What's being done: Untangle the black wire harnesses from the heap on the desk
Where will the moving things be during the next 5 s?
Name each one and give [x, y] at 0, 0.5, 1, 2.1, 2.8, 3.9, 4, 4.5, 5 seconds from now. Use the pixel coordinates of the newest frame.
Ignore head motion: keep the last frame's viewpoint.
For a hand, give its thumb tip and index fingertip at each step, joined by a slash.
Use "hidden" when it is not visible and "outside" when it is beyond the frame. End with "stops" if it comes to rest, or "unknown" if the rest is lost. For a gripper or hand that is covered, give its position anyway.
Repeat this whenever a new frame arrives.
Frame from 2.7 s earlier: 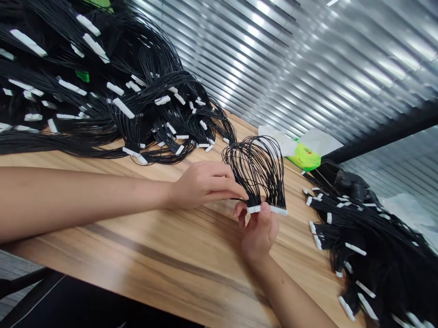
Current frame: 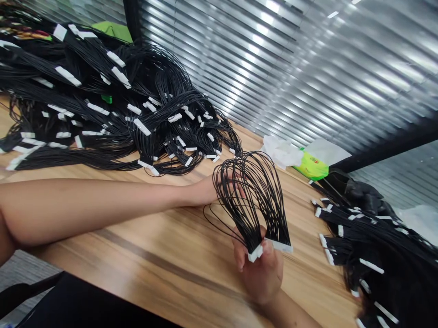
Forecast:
black wire harness with white connectors: [251, 200] [246, 200] [246, 192] [240, 194] [234, 199] stops
left hand: [244, 185]/[248, 185] [242, 193]/[247, 200] [246, 190]/[243, 197] [244, 212]/[247, 209] [239, 212]/[244, 221] [246, 204]/[251, 215] [247, 203]/[252, 213] [245, 207]/[245, 209] unknown
right hand: [266, 235]/[254, 244] [266, 236]/[249, 242] [265, 224]/[250, 226] [260, 216]/[241, 235] [257, 223]/[237, 231] [255, 225]/[237, 236] stops

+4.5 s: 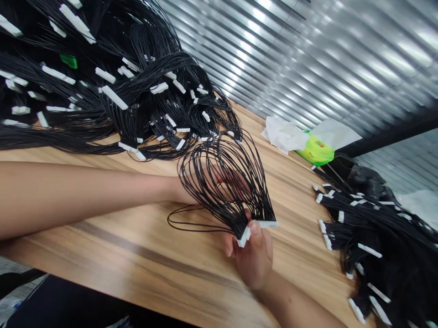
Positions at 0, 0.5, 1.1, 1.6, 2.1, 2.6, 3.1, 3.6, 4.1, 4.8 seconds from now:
black wire harness with white connectors: [228, 189] [230, 186] [269, 168] [268, 166] [265, 167] [266, 166] [257, 167] [256, 167] [271, 164] [272, 172]
right hand: [253, 217]/[232, 225] [256, 215]/[235, 225] [276, 194]/[257, 205] [272, 198]/[252, 203] [270, 201]/[251, 203] [264, 196]/[245, 206] [261, 192]/[245, 201] [261, 192]/[245, 200] [286, 184]/[271, 197] [290, 197]/[266, 209]

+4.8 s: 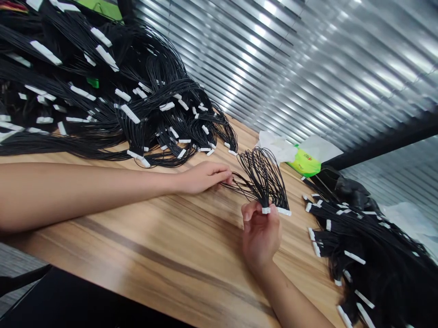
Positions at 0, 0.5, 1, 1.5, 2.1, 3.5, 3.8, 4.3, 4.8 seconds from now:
black wire harness with white connectors: [262, 180] [257, 181] [255, 182] [253, 183] [228, 208] [219, 195] [216, 194] [217, 197] [219, 200]
left hand: [234, 175]/[231, 183] [234, 179]/[235, 163] [234, 179]/[243, 172] [234, 179]/[241, 171] [230, 189]/[238, 194] [239, 195]/[240, 194] [234, 195]/[240, 196] [235, 199]/[235, 197] [235, 203]/[233, 199]
right hand: [276, 202]/[257, 213] [270, 202]/[252, 212] [268, 208]/[251, 219] [267, 211]/[253, 219] unknown

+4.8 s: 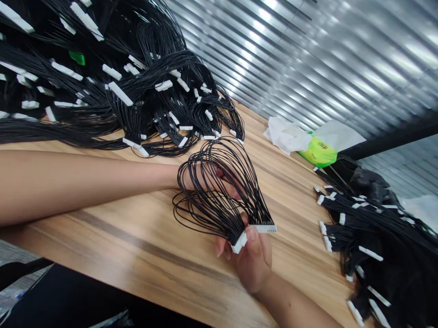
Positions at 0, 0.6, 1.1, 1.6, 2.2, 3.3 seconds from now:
black wire harness with white connectors: [223, 193] [248, 175] [274, 167] [270, 167] [263, 164] [268, 173]
left hand: [241, 196]/[238, 191] [246, 172]/[243, 172] [241, 178]/[242, 177] [244, 196]/[249, 195] [242, 191]/[242, 190] [238, 170]/[242, 174]
right hand: [250, 226]/[232, 229] [259, 212]/[237, 216] [268, 201]/[246, 205] [263, 201]/[247, 204] [259, 194]/[244, 202] [280, 198]/[260, 214]

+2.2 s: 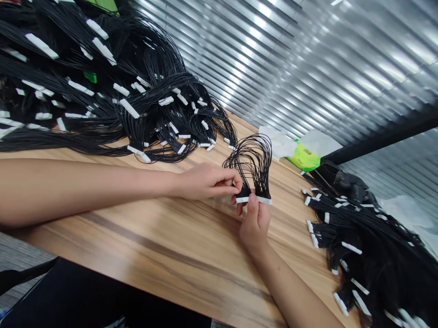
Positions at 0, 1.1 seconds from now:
black wire harness with white connectors: [253, 168] [257, 175]
left hand: [236, 191]/[235, 192] [232, 173]/[236, 177]
right hand: [250, 195]/[238, 202] [267, 196]/[251, 210]

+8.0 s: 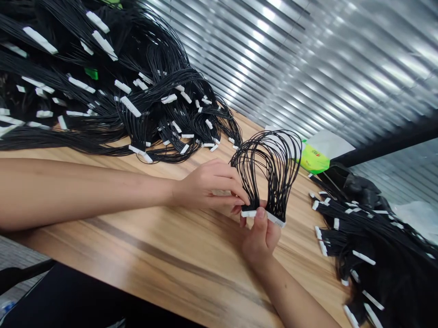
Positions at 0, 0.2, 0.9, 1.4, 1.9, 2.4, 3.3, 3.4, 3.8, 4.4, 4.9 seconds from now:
black wire harness with white connectors: [268, 174] [266, 175] [258, 172] [255, 171] [257, 172] [254, 171] [258, 169] [259, 172] [254, 176] [264, 175] [229, 179]
left hand: [241, 205]/[246, 205] [239, 203]/[247, 205] [244, 198]/[242, 199] [241, 196]/[239, 196] [241, 200]/[244, 197] [242, 197]/[238, 199] [240, 208]/[225, 208] [240, 188]/[228, 197] [244, 184]/[239, 181] [235, 165]/[234, 159] [248, 199]/[260, 217]
right hand: [259, 208]/[245, 210] [259, 207]/[248, 207] [259, 198]/[245, 207] [257, 196]/[242, 206] [260, 198]/[243, 206] [257, 195]/[244, 209] [271, 189]/[257, 199] [272, 189]/[262, 198] [267, 196]/[258, 211] [267, 188]/[253, 194] [229, 203]/[210, 225]

